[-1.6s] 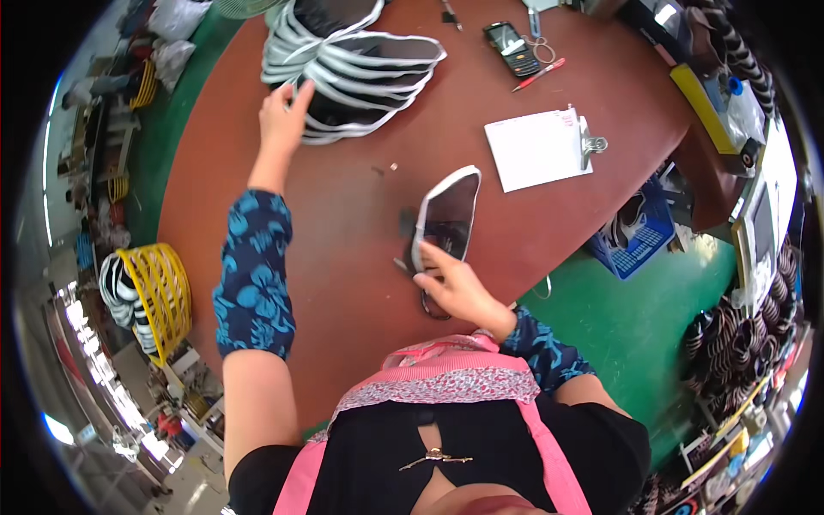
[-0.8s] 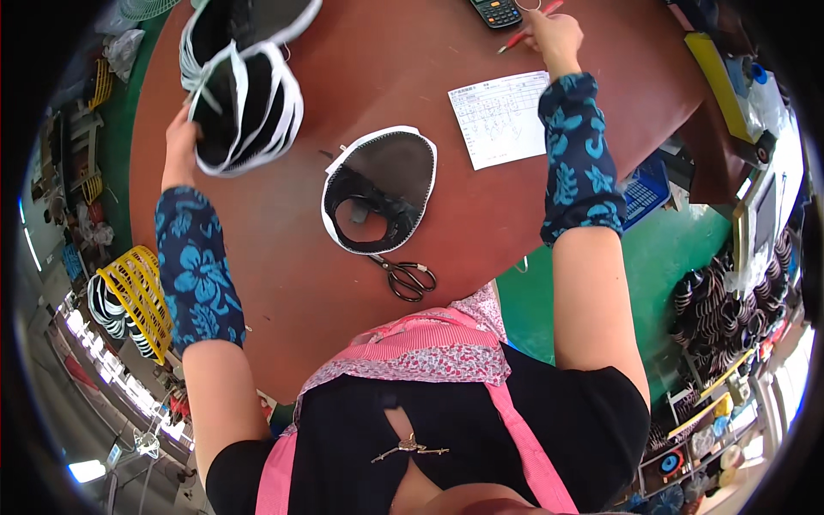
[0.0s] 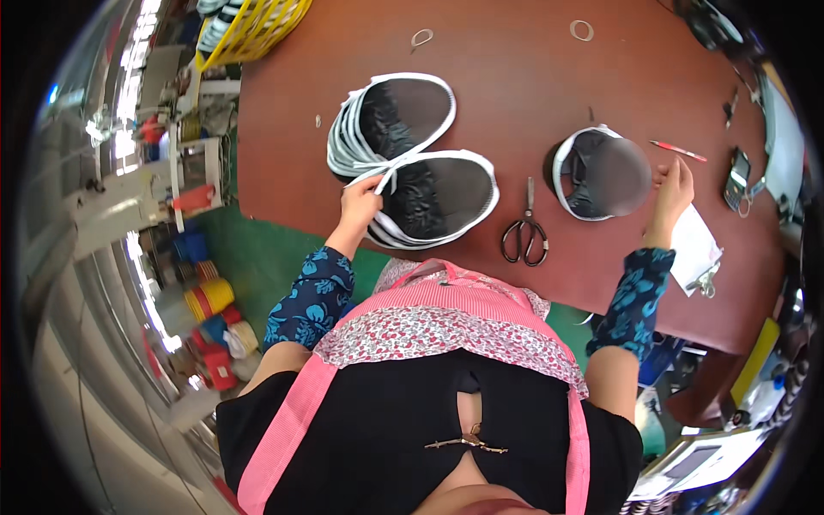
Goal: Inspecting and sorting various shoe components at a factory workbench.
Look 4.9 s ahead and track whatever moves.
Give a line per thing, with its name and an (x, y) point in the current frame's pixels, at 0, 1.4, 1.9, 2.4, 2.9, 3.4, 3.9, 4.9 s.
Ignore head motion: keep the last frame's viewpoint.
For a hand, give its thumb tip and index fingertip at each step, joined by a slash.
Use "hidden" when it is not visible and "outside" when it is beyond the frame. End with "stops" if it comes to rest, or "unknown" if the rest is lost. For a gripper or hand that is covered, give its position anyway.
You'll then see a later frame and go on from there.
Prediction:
tied bundle of black shoe uppers: (406, 165) (456, 154) (455, 149) (441, 144) (447, 150) (432, 182) (442, 176) (442, 155)
black shoe upper with white edging: (599, 174) (599, 174) (599, 174) (599, 174) (533, 45) (455, 74) (462, 76) (431, 99)
left hand: (377, 202)/(383, 182) (452, 140)/(448, 135) (471, 141)/(475, 140) (561, 156)/(598, 132) (495, 37)/(511, 38) (366, 44)/(376, 79) (382, 33)/(397, 64) (412, 161)/(402, 155)
right hand: (676, 157)/(671, 155) (490, 183)/(477, 192) (481, 170)/(473, 164) (430, 148)/(428, 156) (458, 130)/(434, 127) (465, 145)/(468, 165) (469, 142)/(473, 165) (482, 146)/(468, 143)

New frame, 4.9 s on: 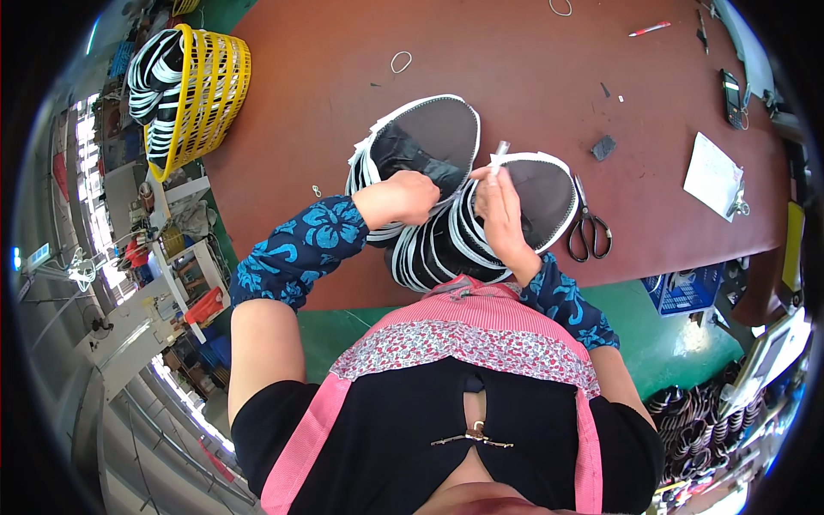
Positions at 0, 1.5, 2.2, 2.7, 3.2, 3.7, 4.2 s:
tied bundle of black shoe uppers: (453, 196) (466, 192) (468, 181) (476, 175) (483, 169) (487, 164) (626, 153)
left hand: (426, 209)/(415, 205) (458, 182)/(453, 189) (426, 142)/(418, 162) (453, 187)/(436, 182) (473, 170)/(483, 158) (476, 148)/(477, 148) (449, 208)/(451, 200)
right hand: (488, 176)/(473, 177) (473, 202)/(467, 191) (492, 192)/(493, 215) (483, 181)/(474, 178) (482, 167)/(479, 167) (485, 191)/(484, 189) (651, 138)/(648, 143)

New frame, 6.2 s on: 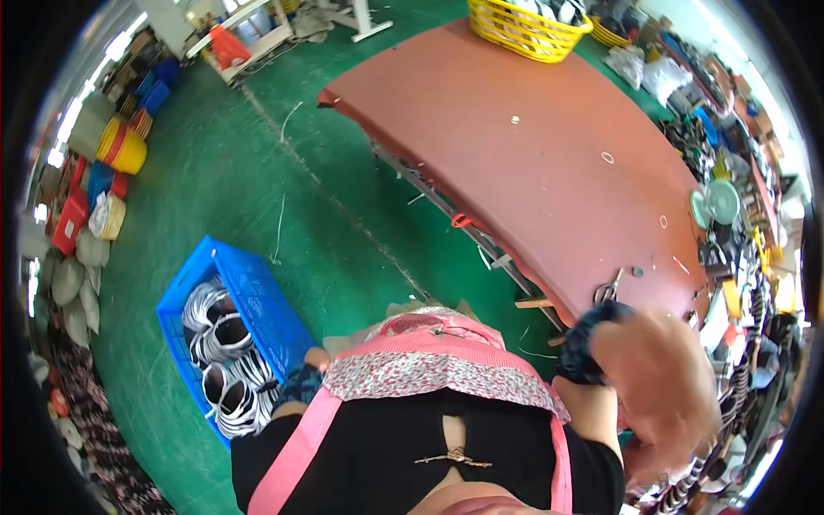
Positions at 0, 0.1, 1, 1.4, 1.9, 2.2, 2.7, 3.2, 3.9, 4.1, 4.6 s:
yellow plastic basket: (528, 26) (528, 26) (528, 26) (477, 26) (461, 46) (464, 87) (467, 73) (486, 31) (534, 11) (541, 17) (488, 28)
large bundle of black shoe uppers: outside outside outside outside (459, 25) (463, 75) (467, 49) (483, 40) (536, 136) (562, 119) (499, 52)
left hand: (312, 350)/(311, 352) (338, 317)/(336, 318) (420, 189)/(408, 165) (425, 199)/(413, 174) (396, 173)/(392, 164) (360, 73)/(372, 79) (383, 27)/(397, 25) (437, 23)/outside (516, 58)/(539, 25) (543, 90)/(565, 52) (517, 101)/(539, 83)
right hand: (608, 422)/(588, 410) (684, 505)/outside (490, 59)/(488, 51) (447, 29)/(446, 21) (502, 95)/(496, 88) (523, 162)/(514, 150) (488, 19)/outside (507, 33)/(524, 18) (575, 189)/(577, 189) (578, 196)/(580, 198) (567, 253)/(560, 250)

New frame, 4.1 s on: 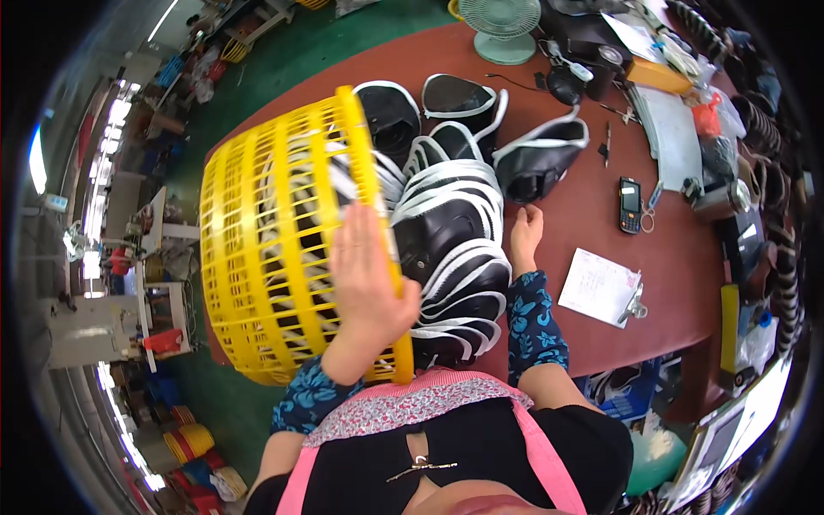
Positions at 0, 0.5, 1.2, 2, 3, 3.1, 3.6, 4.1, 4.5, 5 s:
yellow plastic basket: (303, 245) (293, 236) (242, 290) (236, 309) (258, 346) (259, 337) (259, 333) (279, 310) (298, 302) (275, 346)
large bundle of black shoe uppers: (444, 251) (328, 257) (328, 257) (328, 257) (328, 257) (328, 257) (328, 257) (328, 257) (328, 257) hidden
black shoe upper with white edging: hidden hidden (267, 256) (267, 291) (235, 305) (246, 301) (236, 330) stops
nested black shoe uppers with white edging: hidden hidden (451, 336) (352, 364) (350, 380) (350, 380) (350, 380) (350, 380) hidden hidden
left hand: (399, 278)/(368, 209) (392, 249)/(389, 211) (223, 310)/(197, 294) (212, 360)/(190, 347) (248, 392)/(233, 389) (240, 386)/(227, 382) (270, 396)/(259, 391) (319, 362)/(317, 351) (313, 367)/(309, 354) (326, 397)/(324, 387)
right hand: (524, 210)/(527, 205) (556, 278)/(549, 273) (493, 299)/(531, 283) (408, 318)/(403, 305) (296, 216)/(301, 205) (320, 219)/(324, 198) (456, 319)/(483, 287) (544, 239)/(557, 230) (407, 232)/(404, 232) (292, 270)/(286, 269)

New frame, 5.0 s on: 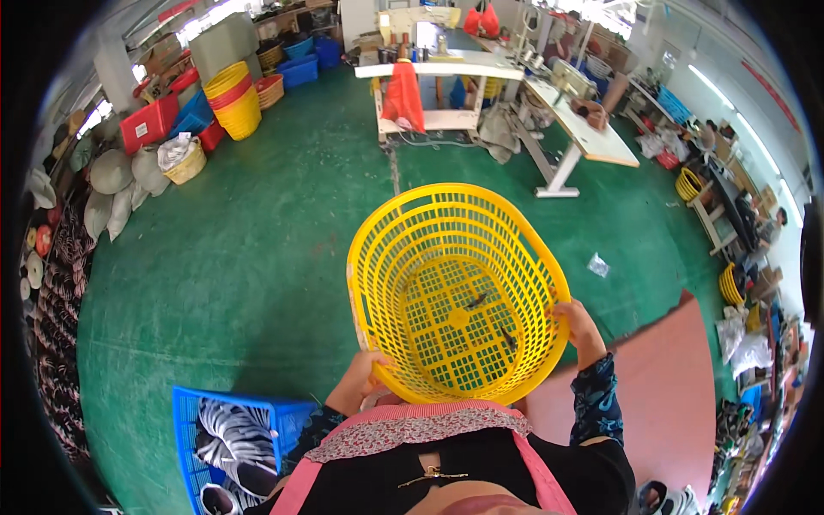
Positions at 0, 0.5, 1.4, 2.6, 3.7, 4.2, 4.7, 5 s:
yellow plastic basket: (457, 296) (443, 246) (330, 244) (234, 112) hidden hidden hidden hidden
left hand: (387, 362)/(396, 350) (380, 308)/(375, 288) (348, 285)/(347, 285) (203, 143)/(208, 143) (396, 215)/(399, 216) (459, 214)/(462, 215) (449, 380)/(450, 379) (444, 399)/(438, 391)
right hand: (559, 312)/(551, 294) (540, 308)/(532, 293) (404, 257)/(392, 260) (371, 256)/(380, 250) (336, 208)/(346, 195) (378, 355)/(386, 351) (405, 501)/(405, 502) (560, 508)/(557, 505)

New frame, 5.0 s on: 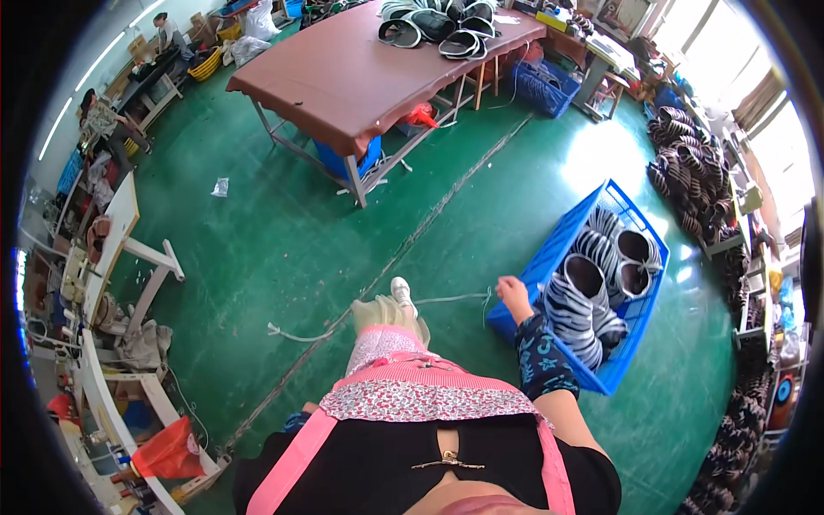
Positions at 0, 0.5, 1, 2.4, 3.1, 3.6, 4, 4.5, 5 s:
black shoe upper with white edging: (460, 45) (460, 45) (460, 45) (408, 197) (395, 255) stops
black shoe upper with metal stud: hidden hidden hidden (426, 283) (399, 318) (404, 299) (398, 295) (400, 310) (364, 273)
small stack of black shoe uppers: hidden (463, 58) (463, 58) (414, 247) (387, 274) stops
left hand: (356, 368)/(348, 370) (354, 263)/(355, 258) (351, 327)/(353, 331) (347, 282)/(394, 268) (368, 329)/(369, 331) (382, 288)/(385, 276) (360, 293)/(365, 284) (355, 292)/(369, 291) (361, 302)/(351, 294)
right hand: (505, 282)/(502, 283) (475, 373)/(479, 375) (506, 301)/(507, 298) (460, 256)/(444, 240) (444, 327)/(446, 306) (444, 298)/(437, 292) (437, 297)/(428, 286) (442, 277)/(416, 272) (414, 298)/(420, 279)

